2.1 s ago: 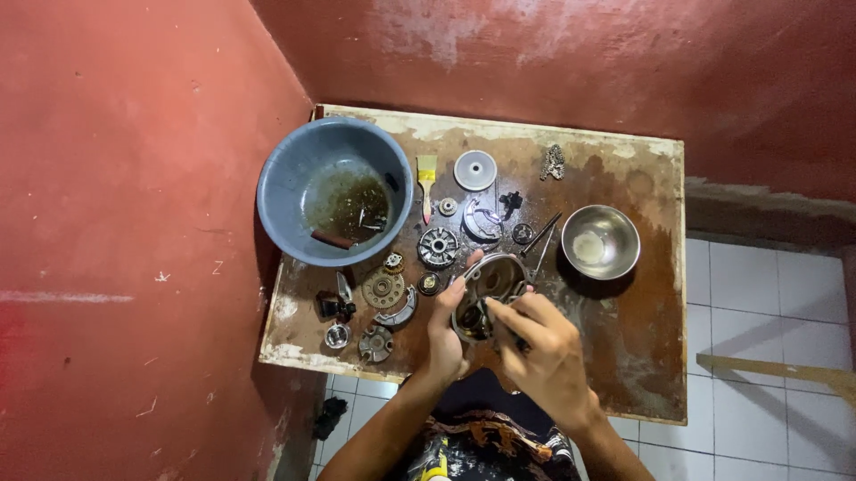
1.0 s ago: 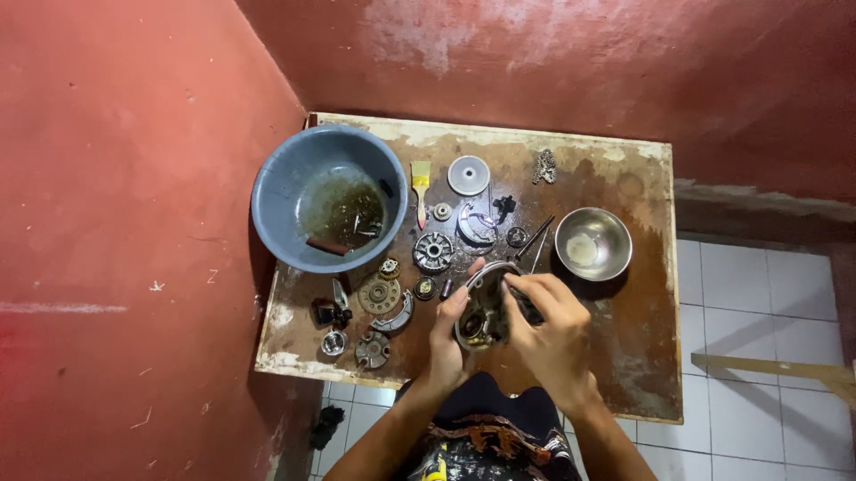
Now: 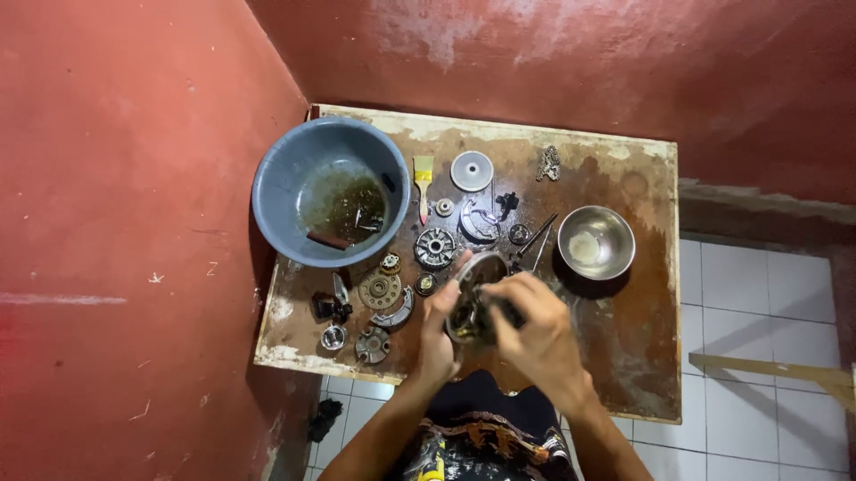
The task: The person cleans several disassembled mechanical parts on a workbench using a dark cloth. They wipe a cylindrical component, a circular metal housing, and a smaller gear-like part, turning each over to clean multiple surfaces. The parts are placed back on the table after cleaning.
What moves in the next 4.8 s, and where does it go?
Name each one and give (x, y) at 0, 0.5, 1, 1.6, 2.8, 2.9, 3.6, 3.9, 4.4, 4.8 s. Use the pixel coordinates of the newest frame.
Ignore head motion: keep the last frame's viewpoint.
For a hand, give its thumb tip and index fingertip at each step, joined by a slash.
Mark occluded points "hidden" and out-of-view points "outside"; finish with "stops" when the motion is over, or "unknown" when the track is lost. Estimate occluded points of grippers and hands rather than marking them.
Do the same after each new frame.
round gray metal housing: (477, 297) (489, 300) (491, 298) (491, 284) (488, 289) (493, 301) (488, 276) (489, 265) (506, 268) (510, 280)
dark cleaning cloth: (506, 313) (517, 304) (515, 301) (479, 338) (490, 317) (513, 299) (482, 318) (505, 304) (517, 327) (521, 337)
left hand: (449, 291)/(473, 260) (464, 294)/(484, 260) (464, 292)/(483, 258) (460, 281)/(486, 242) (454, 285)/(478, 248) (462, 292)/(482, 258) (460, 275)/(482, 239) (484, 267)/(490, 230) (480, 278)/(479, 235) (461, 287)/(451, 231)
right hand: (493, 306)/(489, 289) (505, 295)/(512, 283) (502, 291)/(509, 274) (469, 346)/(474, 330) (492, 333)/(491, 304) (514, 308)/(513, 275) (490, 332)/(488, 300) (498, 310)/(496, 291) (534, 293)/(520, 285) (555, 297)/(543, 285)

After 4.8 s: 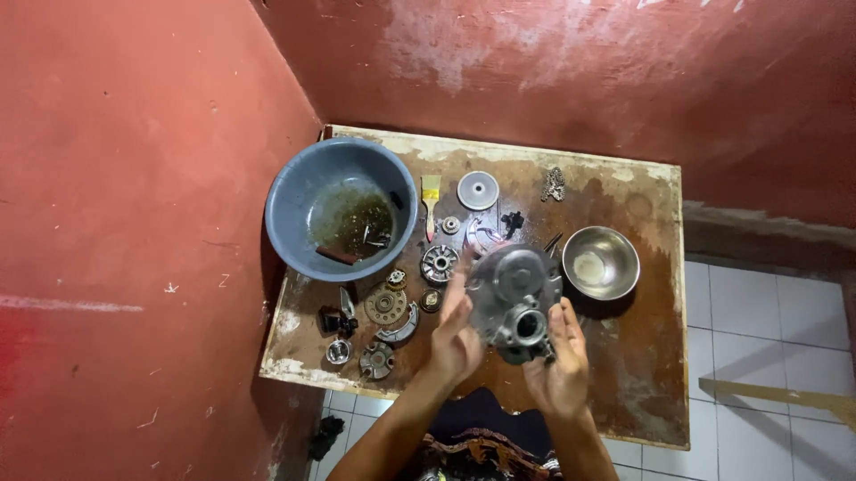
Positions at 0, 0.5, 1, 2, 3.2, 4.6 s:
round gray metal housing: (514, 294) (458, 280) (499, 286) (497, 308) (479, 284) (494, 307)
dark cleaning cloth: (524, 351) (544, 339) (492, 290) (489, 294) (520, 330) (515, 277)
left hand: (465, 300)/(456, 245) (404, 272)/(425, 219) (451, 284)/(508, 254) (446, 292)/(504, 277) (429, 267)/(473, 230) (462, 282)/(497, 272)
right hand: (558, 312)/(546, 300) (567, 326)/(560, 325) (494, 304)/(497, 287) (501, 321)/(500, 299) (509, 322)/(516, 306) (510, 294)/(508, 281)

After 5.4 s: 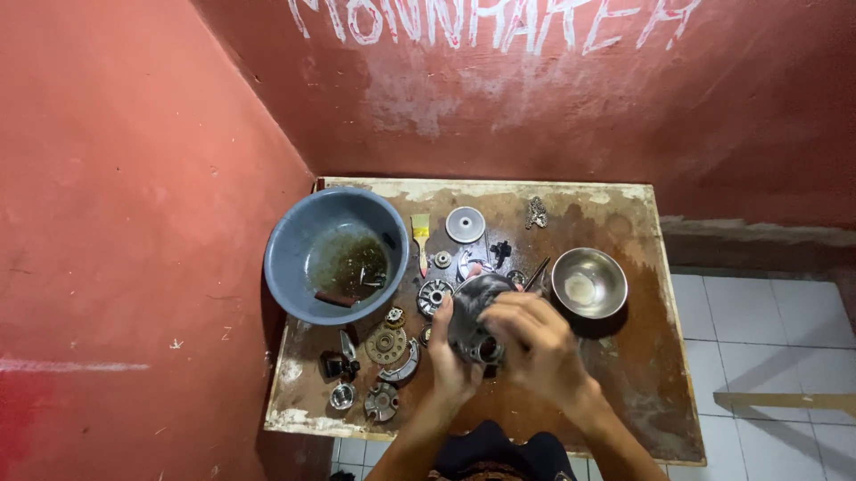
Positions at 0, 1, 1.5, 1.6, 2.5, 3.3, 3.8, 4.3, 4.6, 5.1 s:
round gray metal housing: (481, 318) (488, 314) (490, 307) (488, 291) (477, 288) (455, 308) (447, 360) (469, 368) (470, 366) (455, 355)
dark cleaning cloth: (481, 302) (484, 304) (499, 288) (522, 316) (496, 346) (472, 368) (560, 382) (554, 383) (551, 374) (565, 362)
left hand: (442, 299)/(477, 275) (440, 289)/(478, 262) (450, 277)/(485, 252) (445, 274)/(481, 244) (429, 277)/(467, 246) (410, 296)/(451, 270) (464, 371)/(444, 339) (486, 390)/(475, 352) (485, 383)/(475, 348) (452, 380)/(448, 361)
right hand: (495, 316)/(493, 308) (509, 315)/(504, 306) (504, 308)/(502, 287) (500, 340)/(497, 322) (497, 332)/(498, 316) (471, 358)/(471, 343) (562, 366)/(561, 361) (558, 369)/(560, 364) (555, 360)/(557, 354) (586, 337)/(578, 332)

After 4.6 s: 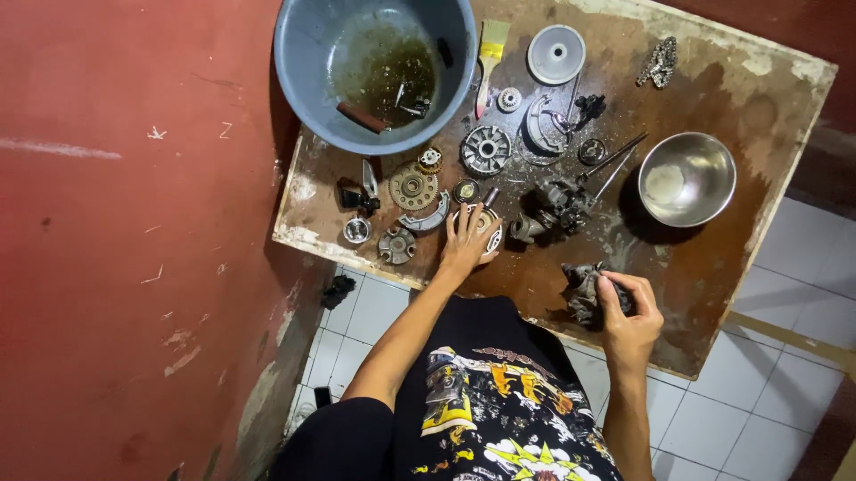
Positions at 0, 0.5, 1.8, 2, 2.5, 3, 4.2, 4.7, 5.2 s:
round gray metal housing: (487, 234) (479, 226) (460, 238) stops
dark cleaning cloth: (590, 294) (609, 283) (548, 269) (541, 278) (538, 282) (558, 274) (557, 286) (556, 300) (555, 306)
small gray gear-like part: (397, 246) (397, 246) (397, 246) (389, 243) (396, 251) (386, 240) (568, 257) (576, 269) (587, 285)
left hand: (496, 254)/(499, 217) (466, 248)/(468, 228) (413, 250)/(390, 224) (400, 260)/(378, 231) (395, 249)/(383, 244) (379, 232)/(381, 222) (517, 214)/(581, 235) (522, 230)/(589, 240) (552, 229)/(612, 235)
right hand: (603, 282)/(606, 275) (651, 268)/(642, 257) (556, 255)/(547, 248) (551, 264)/(545, 257) (542, 271)/(541, 264) (565, 268)/(561, 261) (546, 295)/(558, 273) (569, 290)/(576, 260) (551, 324)/(557, 298)

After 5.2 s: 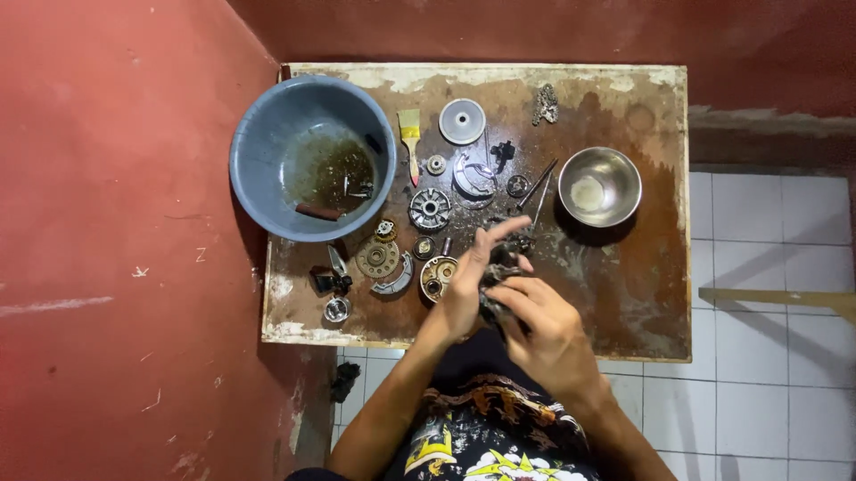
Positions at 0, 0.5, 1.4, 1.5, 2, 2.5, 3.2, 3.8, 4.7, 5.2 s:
dark cleaning cloth: (498, 293) (514, 296) (477, 269) (482, 274) (484, 284) (481, 289) (486, 262) (468, 268) (485, 264) (477, 273)
small gray gear-like part: (500, 261) hidden hidden hidden (481, 245) (477, 244) hidden hidden hidden (475, 228)
left hand: (471, 232)/(526, 225) (493, 251)/(534, 243) (437, 229)/(476, 219) (438, 230)/(480, 220) (438, 211)/(478, 205) (433, 221)/(477, 202) (418, 230)/(463, 203) (417, 231)/(459, 208) (426, 221)/(472, 202) (438, 211)/(482, 203)
right hand: (502, 310)/(495, 285) (521, 280)/(517, 254) (480, 298)/(475, 273) (497, 272)/(495, 245) (486, 295)/(481, 271) (487, 310)/(473, 285) (475, 285)/(479, 258) (462, 288)/(462, 269) (477, 272)/(480, 250) (492, 260)/(489, 237)

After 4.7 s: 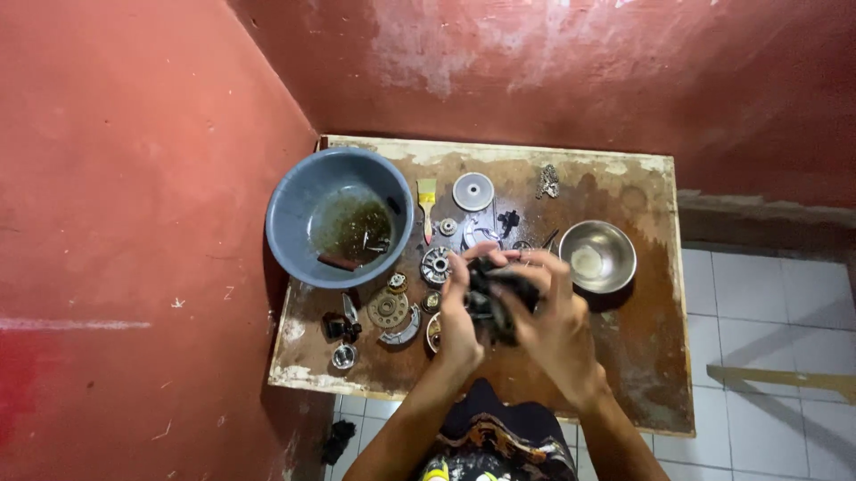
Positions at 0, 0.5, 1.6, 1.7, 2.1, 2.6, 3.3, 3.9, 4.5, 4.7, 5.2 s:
dark cleaning cloth: (499, 298) (492, 304) (497, 303) (495, 302) (505, 294) (501, 310) (511, 306) (499, 346) (510, 327) (518, 320) (530, 320)
small gray gear-like part: hidden (491, 265) (489, 271) (491, 268) (490, 271) (497, 275) (495, 281) (493, 288) (504, 283) (508, 290) hidden
left hand: (449, 257)/(488, 244) (459, 248)/(497, 245) (453, 246)/(500, 237) (455, 245)/(502, 237) (458, 243)/(504, 235) (465, 248)/(510, 243) (464, 257)/(512, 253) (453, 255)/(507, 249) (454, 252)/(524, 248) (457, 260)/(537, 259) (473, 265)/(551, 261)
right hand: (491, 306)/(496, 284) (506, 294)/(504, 271) (507, 299)/(501, 280) (512, 290)/(517, 272) (511, 301)/(510, 270) (508, 309)/(509, 285) (515, 313)/(510, 293) (496, 350)/(493, 324) (510, 324)/(513, 307) (512, 330)/(513, 307) (532, 306)/(536, 285)

